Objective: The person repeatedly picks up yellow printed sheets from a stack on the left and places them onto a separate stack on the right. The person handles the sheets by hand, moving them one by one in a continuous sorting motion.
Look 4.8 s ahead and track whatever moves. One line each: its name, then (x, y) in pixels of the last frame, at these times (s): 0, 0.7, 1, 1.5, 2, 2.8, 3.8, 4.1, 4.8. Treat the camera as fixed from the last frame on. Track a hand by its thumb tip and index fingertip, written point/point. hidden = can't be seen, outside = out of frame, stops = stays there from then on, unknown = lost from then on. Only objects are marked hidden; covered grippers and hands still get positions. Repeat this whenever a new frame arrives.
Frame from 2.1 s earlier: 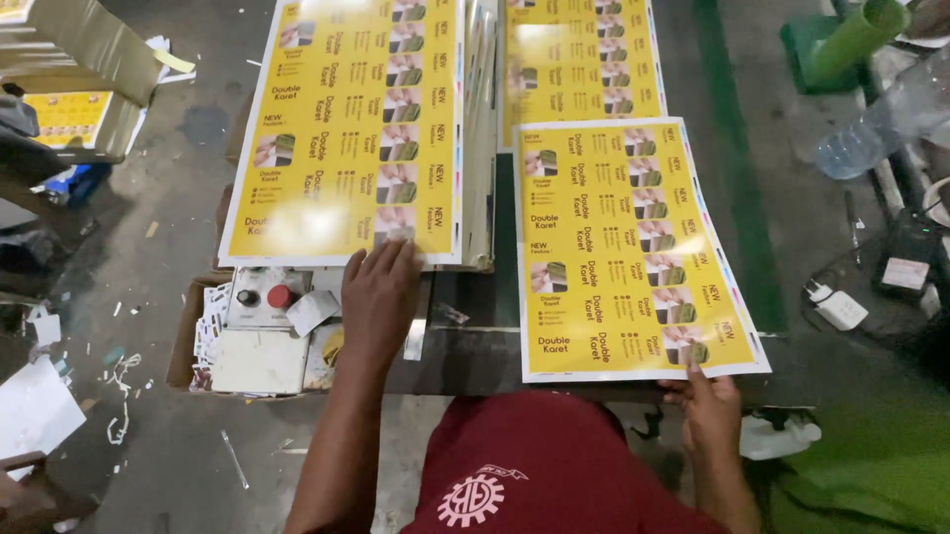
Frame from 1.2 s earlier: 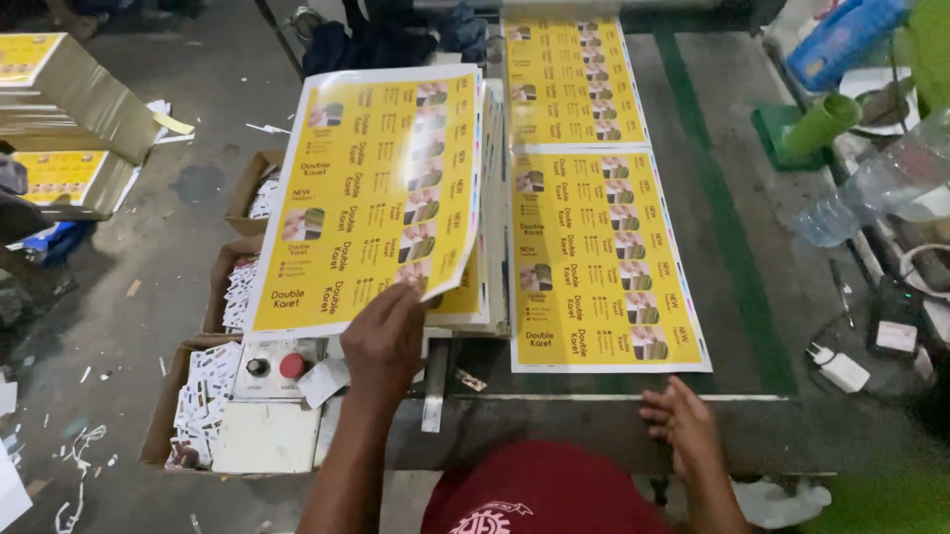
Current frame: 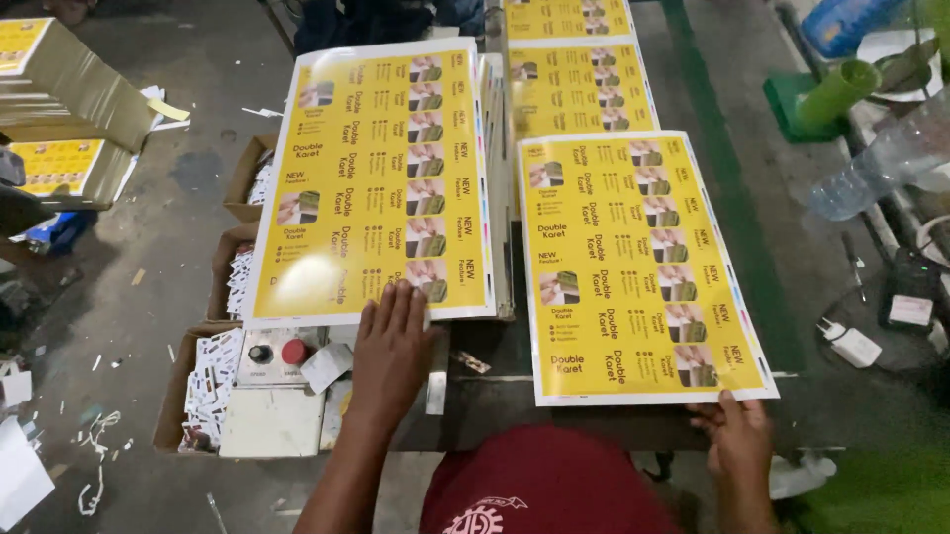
yellow printed sheet: (635, 264) (621, 273) (617, 255) (603, 102) (603, 102) (603, 102) (603, 102) (603, 102) hidden
yellow printed sheet: (378, 178) (380, 179) (392, 185) (487, 216) (597, 256) (631, 287) (642, 176) stops
yellow printed sheet: hidden hidden hidden (325, 167) (325, 167) (387, 186) (478, 219) (519, 236) (640, 279)
yellow printed sheet: hidden hidden hidden hidden hidden hidden (334, 175) (334, 175) (392, 166)
left hand: (437, 332)/(414, 292) (397, 304)/(398, 291) (395, 292)/(398, 280) (558, 340)/(565, 322) (454, 312)/(445, 290) (401, 292)/(402, 279) (564, 351)/(568, 326) (529, 361)/(524, 320) (407, 293)/(405, 277)
right hand: (726, 397)/(724, 384) (707, 404)/(702, 397) (689, 367)/(686, 360) (584, 369)/(582, 337) (685, 383)/(682, 370) (706, 409)/(701, 404) (578, 376)/(573, 347) (635, 357)/(631, 347) (720, 410)/(717, 398)

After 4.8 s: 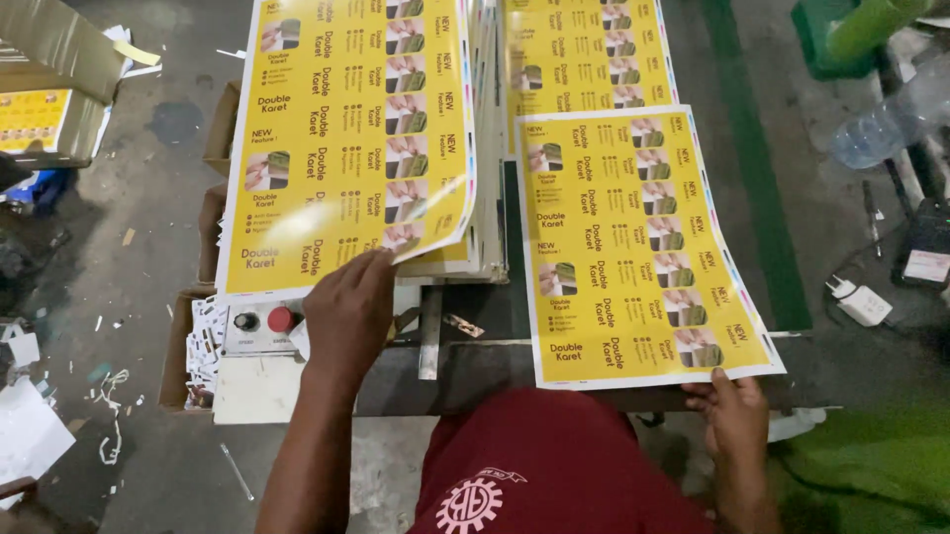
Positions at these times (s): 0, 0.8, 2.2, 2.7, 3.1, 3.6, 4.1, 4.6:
yellow printed sheet: (641, 245) (610, 214) (587, 47) (587, 47) (587, 47) (587, 47) (587, 47) hidden
yellow printed sheet: (353, 133) (372, 166) (635, 255) (630, 250) (621, 230) (582, 47) stops
yellow printed sheet: hidden outside outside (358, 155) (363, 162) (402, 199) (535, 231) (641, 245)
left hand: (388, 270)/(385, 253) (406, 280)/(404, 269) (424, 305)/(410, 270) (394, 279)/(397, 268) (405, 284)/(405, 277) (495, 318)/(499, 303) (488, 311)/(488, 284) (412, 309)/(400, 273)
right hand: (720, 374)/(717, 362) (677, 325)/(676, 319) (712, 377)/(709, 365) (708, 376)/(703, 367) (686, 337)/(684, 329) (626, 338)/(623, 318) (682, 330)/(679, 323) (737, 374)/(735, 362)

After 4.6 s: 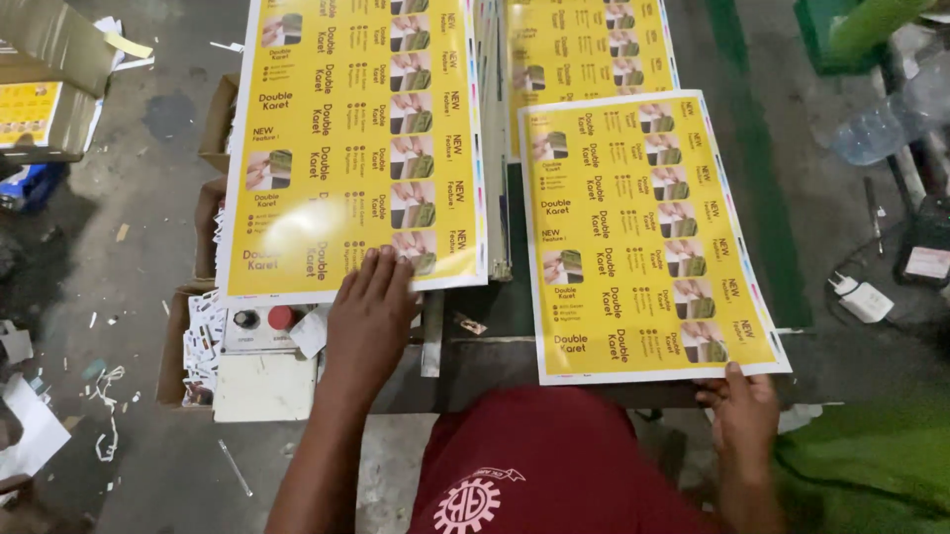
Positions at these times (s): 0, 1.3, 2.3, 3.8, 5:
yellow printed sheet: (646, 234) (589, 3) (589, 3) (589, 3) hidden
yellow printed sheet: (356, 136) (426, 179) (632, 250) (589, 42) (589, 42)
yellow printed sheet: hidden (259, 128) (341, 146) (528, 202) (632, 245)
yellow printed sheet: hidden hidden hidden (314, 126) (369, 156)
left hand: (414, 298)/(402, 262) (511, 314)/(508, 296) (398, 301)/(400, 270) (596, 355)/(588, 319) (415, 284)/(409, 270)
right hand: (734, 367)/(733, 355) (617, 334)/(612, 313) (717, 370)/(713, 361) (600, 332)/(596, 307) (701, 368)/(695, 362)

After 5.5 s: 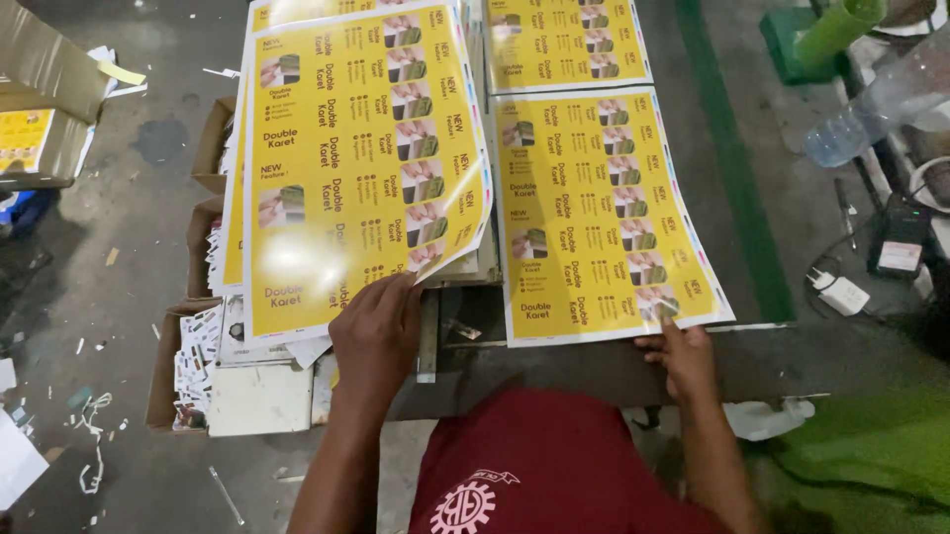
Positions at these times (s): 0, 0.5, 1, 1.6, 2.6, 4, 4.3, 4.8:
yellow printed sheet: (601, 215) (567, 72) (567, 72) (567, 72) (567, 72) hidden hidden hidden
yellow printed sheet: (368, 171) (444, 212) (530, 224) (619, 242) (575, 58) stops
yellow printed sheet: (289, 12) (289, 12) (289, 12) (347, 146) (359, 177) (632, 252) (626, 237) (602, 205)
yellow printed sheet: hidden hidden hidden hidden (338, 8) (355, 147) (356, 160) (364, 173)
left hand: (415, 283)/(415, 276) (531, 340)/(528, 321) (430, 291)/(423, 268) (400, 275)/(401, 263) (418, 301)/(421, 295) (385, 282)/(389, 267) (398, 273)/(395, 265) (402, 287)/(400, 278)
right hand: (669, 321)/(662, 314) (585, 353)/(581, 323) (666, 325)/(665, 316) (708, 366)/(706, 357) (681, 336)/(679, 323) (724, 372)/(723, 362) (720, 357)/(717, 355) (683, 306)/(677, 308)

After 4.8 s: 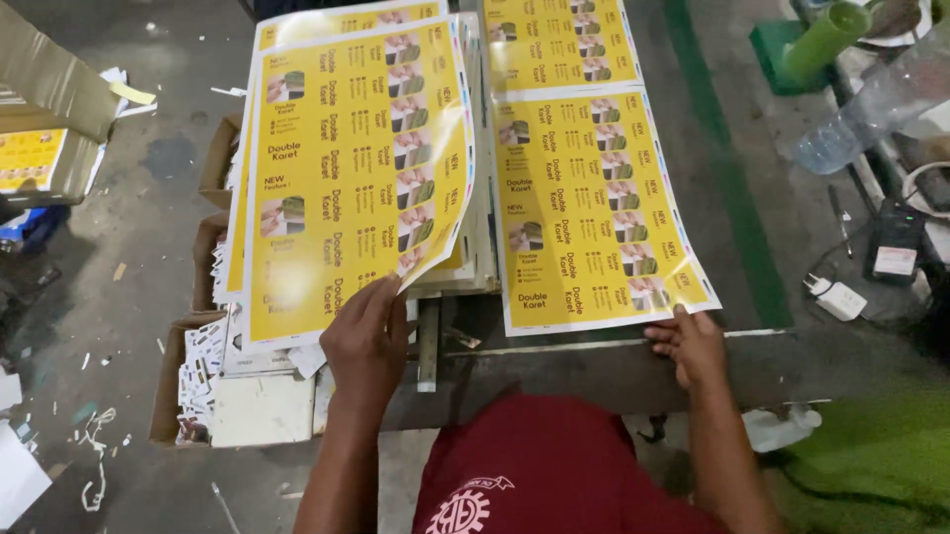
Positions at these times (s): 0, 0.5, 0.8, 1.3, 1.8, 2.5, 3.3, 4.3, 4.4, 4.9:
yellow printed sheet: (597, 208) (519, 8) (519, 8) (519, 8) (519, 8) (519, 8) (519, 8) hidden hidden hidden
yellow printed sheet: (361, 178) (457, 197) (510, 207) (610, 259) (597, 224) (570, 39) stops
yellow printed sheet: (341, 24) (341, 24) (341, 24) (341, 24) (337, 152) (368, 177) (552, 227) (603, 227) (603, 219) (547, 41)
yellow printed sheet: hidden hidden hidden hidden outside outside outside (362, 162) (368, 158) (369, 175)
left hand: (400, 290)/(398, 281) (556, 337)/(554, 315) (540, 355)/(530, 322) (431, 320)/(399, 275) (392, 280)/(389, 269) (417, 299)/(415, 290) (438, 292)/(430, 269) (405, 279)/(402, 268) (409, 275)/(406, 268) (421, 299)/(422, 285)
right hand: (682, 308)/(676, 310) (585, 356)/(574, 323) (630, 331)/(631, 310) (695, 380)/(704, 350) (688, 341)/(691, 325) (677, 332)/(681, 318) (673, 337)/(668, 325) (684, 352)/(679, 346) (678, 347)/(677, 344) (665, 318)/(665, 304)

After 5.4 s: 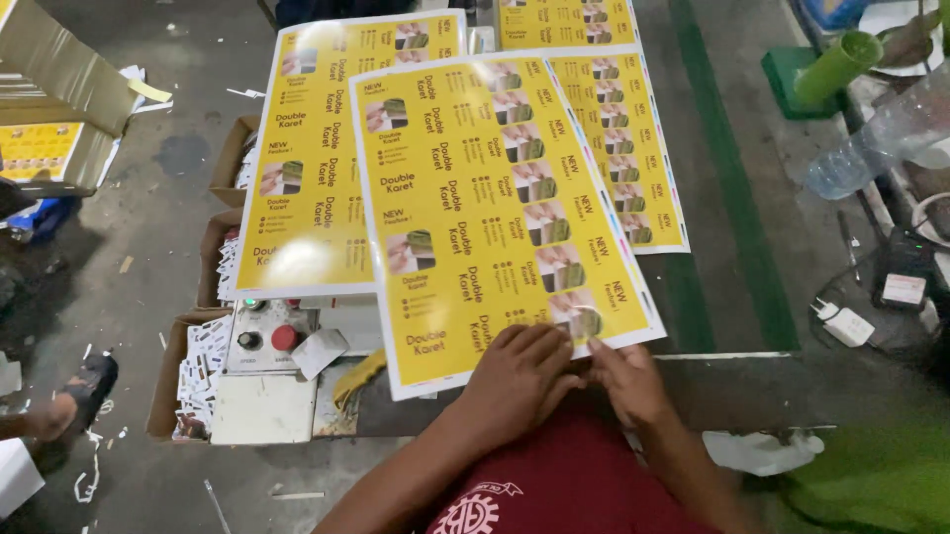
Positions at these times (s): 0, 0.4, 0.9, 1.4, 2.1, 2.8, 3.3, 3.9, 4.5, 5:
yellow printed sheet: (502, 220) (612, 229) (631, 265) (617, 245) (580, 70) stops
yellow printed sheet: (312, 160) (312, 160) (378, 161) (392, 172) (451, 208) (609, 245) (632, 264) (610, 222) (629, 170) (629, 170)
yellow printed sheet: hidden hidden hidden (351, 32) (351, 32) (351, 32) (377, 163) (393, 185) (462, 247) (557, 255)
left hand: (576, 379)/(569, 346) (435, 294)/(419, 262) (409, 284)/(412, 265) (423, 292)/(422, 283) (534, 345)/(538, 316) (450, 323)/(412, 264) (408, 275)/(405, 265) (431, 301)/(431, 296) (554, 394)/(554, 359) (454, 321)/(454, 291)
right hand: (596, 345)/(587, 335) (699, 364)/(695, 354) (704, 389)/(704, 377) (681, 361)/(680, 354) (598, 372)/(588, 337) (718, 374)/(716, 362) (719, 386)/(717, 378) (688, 344)/(704, 338) (566, 384)/(554, 370) (677, 367)/(669, 355)

